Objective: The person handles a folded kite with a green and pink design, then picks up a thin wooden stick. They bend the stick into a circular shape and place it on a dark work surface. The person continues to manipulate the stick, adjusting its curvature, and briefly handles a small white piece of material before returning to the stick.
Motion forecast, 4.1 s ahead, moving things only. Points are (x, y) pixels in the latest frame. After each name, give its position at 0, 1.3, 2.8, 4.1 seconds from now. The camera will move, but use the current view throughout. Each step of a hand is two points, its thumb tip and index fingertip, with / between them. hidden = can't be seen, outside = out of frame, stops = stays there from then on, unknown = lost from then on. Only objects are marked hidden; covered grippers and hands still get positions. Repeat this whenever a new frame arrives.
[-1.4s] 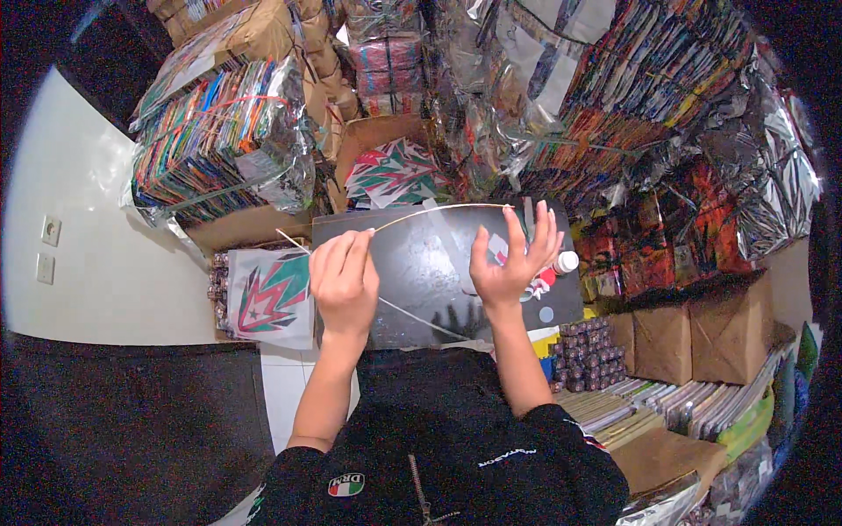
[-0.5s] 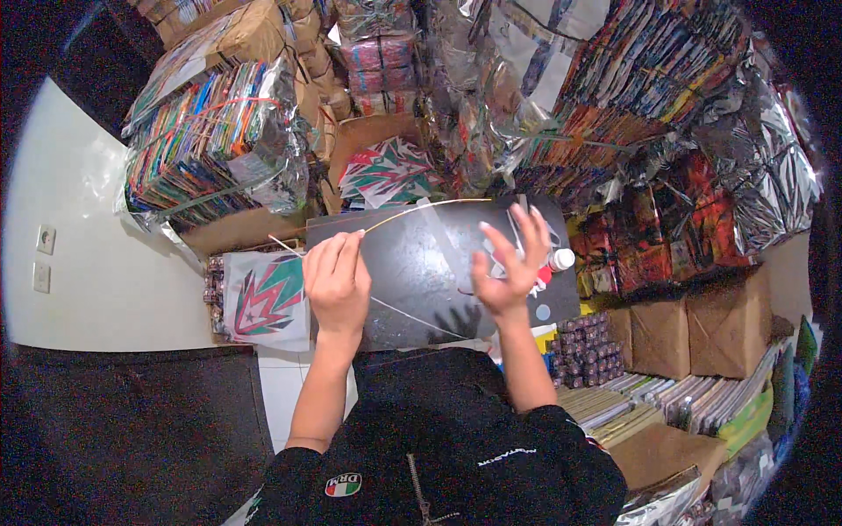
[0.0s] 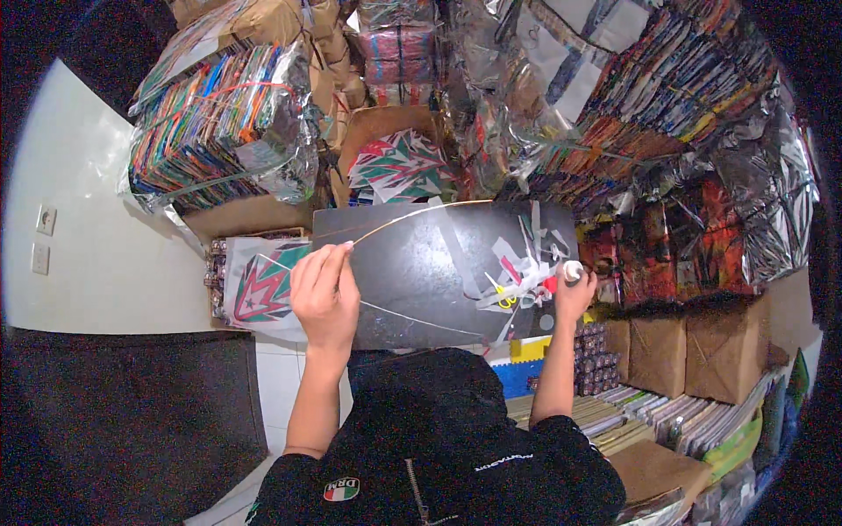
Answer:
bamboo kite frame: (375, 231) (389, 241) (385, 240) (389, 223)
left hand: (344, 256)/(345, 245) (369, 258)/(375, 244) (362, 261)/(364, 252) (372, 233)/(375, 226)
right hand: (562, 269)/(583, 269) (481, 268)/(517, 223) (458, 247)/(483, 206) (525, 259)/(542, 222)

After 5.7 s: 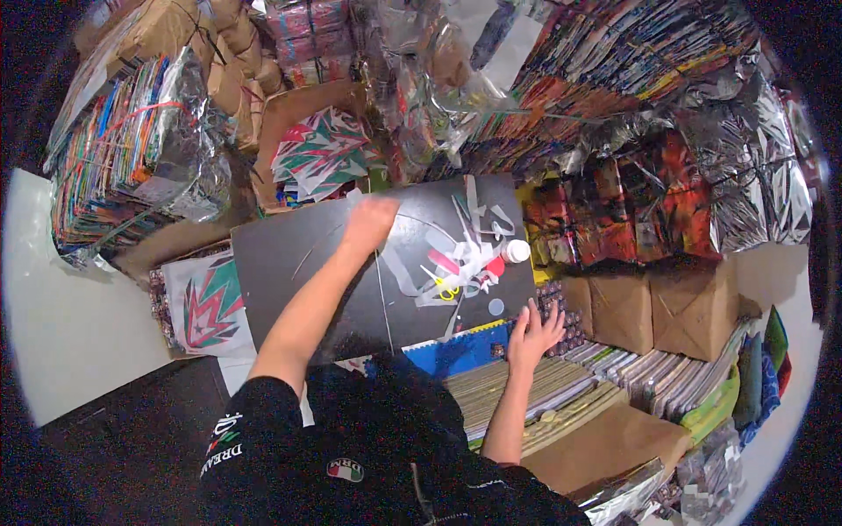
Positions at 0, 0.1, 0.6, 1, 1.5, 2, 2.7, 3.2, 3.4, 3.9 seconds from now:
left hand: (391, 213)/(389, 210) (361, 235)/(353, 232) (234, 385)/(230, 384) (203, 410)/(203, 403) (264, 352)/(261, 334) (286, 329)/(282, 318) (291, 322)/(285, 308) (296, 322)/(285, 304) (297, 322)/(283, 302) (301, 327)/(285, 303)
right hand: (524, 312)/(532, 302) (522, 309)/(531, 300) (425, 311)/(434, 296) (284, 358)/(285, 335) (264, 318)/(250, 301) (267, 307)/(257, 293) (266, 300)/(261, 286) (268, 301)/(264, 287) stops

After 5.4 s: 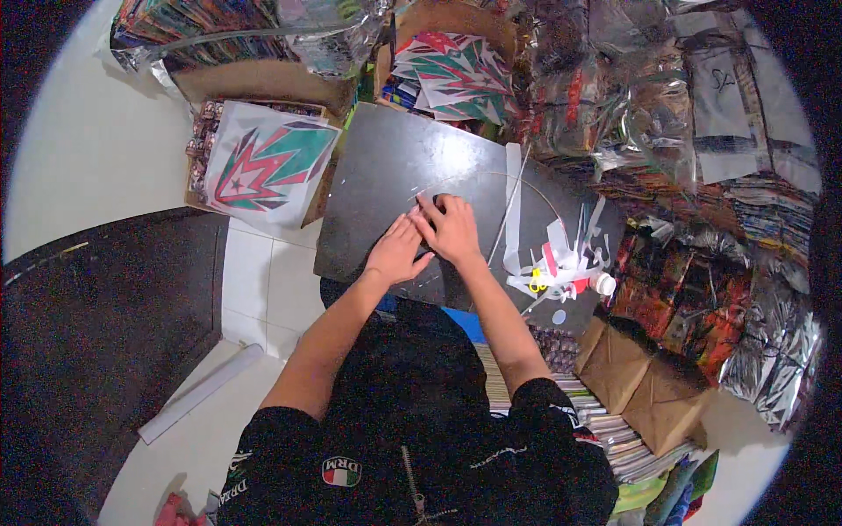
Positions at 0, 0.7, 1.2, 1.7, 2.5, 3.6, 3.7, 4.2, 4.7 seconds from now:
left hand: (429, 254)/(423, 217) (442, 254)/(440, 218) (442, 257)/(438, 220) (441, 256)/(438, 217) (429, 256)/(421, 220) (435, 253)/(427, 214) (433, 254)/(426, 215) (429, 241)/(431, 217) (310, 283)/(302, 265)
right hand: (420, 218)/(426, 197) (601, 280)/(616, 290) (602, 275)/(609, 284) (602, 273)/(617, 274) (422, 218)/(417, 196) (440, 202)/(444, 182) (430, 210)/(431, 190) (488, 224)/(514, 208) (502, 247)/(532, 239)

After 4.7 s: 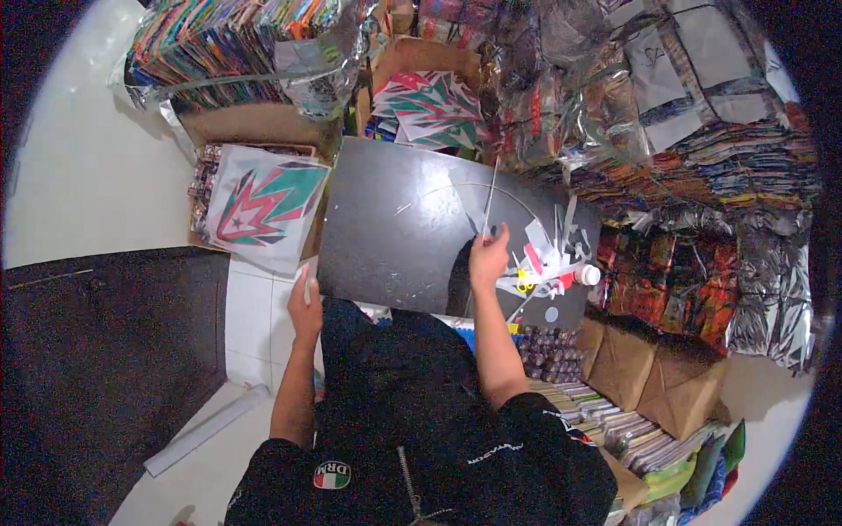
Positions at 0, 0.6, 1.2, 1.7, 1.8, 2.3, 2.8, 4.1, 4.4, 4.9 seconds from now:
bamboo kite frame: (488, 213) (474, 214) (490, 220) (488, 244) (490, 224) (499, 215) (495, 243) (663, 376) (673, 354) (672, 333)
kite paper with green and pink star design: (266, 205) (266, 205) (266, 205) (266, 205) (266, 205) (271, 204) (264, 206) (318, 155) (376, 201) (395, 204)
left hand: (313, 280)/(306, 266) (234, 289)/(228, 275) (225, 247)/(229, 238) (251, 215)/(256, 209) (233, 222)/(237, 221) (236, 236)/(237, 257) (227, 235)/(215, 241) (366, 293)/(429, 261) (437, 308)/(493, 293) (502, 271)/(520, 238)
right hand: (480, 237)/(506, 227) (451, 238)/(470, 236) (405, 256)/(412, 235) (363, 305)/(370, 262) (363, 298)/(369, 258) (383, 288)/(413, 270) (380, 309)/(406, 287) (630, 445)/(632, 422) (648, 415)/(647, 395) (656, 390)/(654, 373)

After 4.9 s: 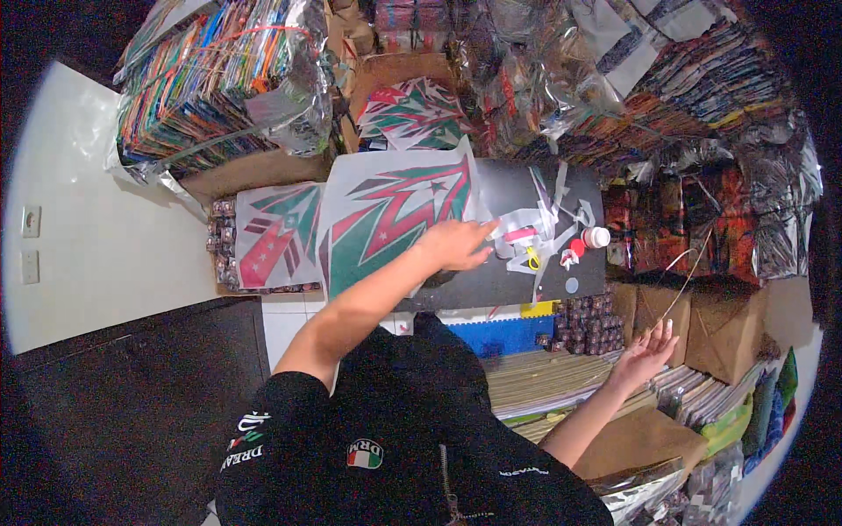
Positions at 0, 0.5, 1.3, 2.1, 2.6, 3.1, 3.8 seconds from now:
bamboo kite frame: (687, 279) (681, 295) (667, 302) (660, 288) (613, 315) (481, 334) (559, 304)
kite paper with green and pink star design: (395, 217) (392, 211) (400, 219) (421, 227) (389, 262) (355, 292) (371, 246)
left hand: (488, 254)/(499, 220) (419, 264)/(421, 244) (422, 290)/(435, 266) (487, 287)/(493, 259) (394, 310)/(393, 302) (354, 325)/(364, 304) (388, 261)/(386, 233)
right hand: (675, 341)/(670, 323) (667, 351)/(663, 331) (654, 365)/(650, 346) (655, 342)/(649, 329) (610, 371)/(602, 348) (501, 390)/(490, 363) (561, 363)/(548, 340)

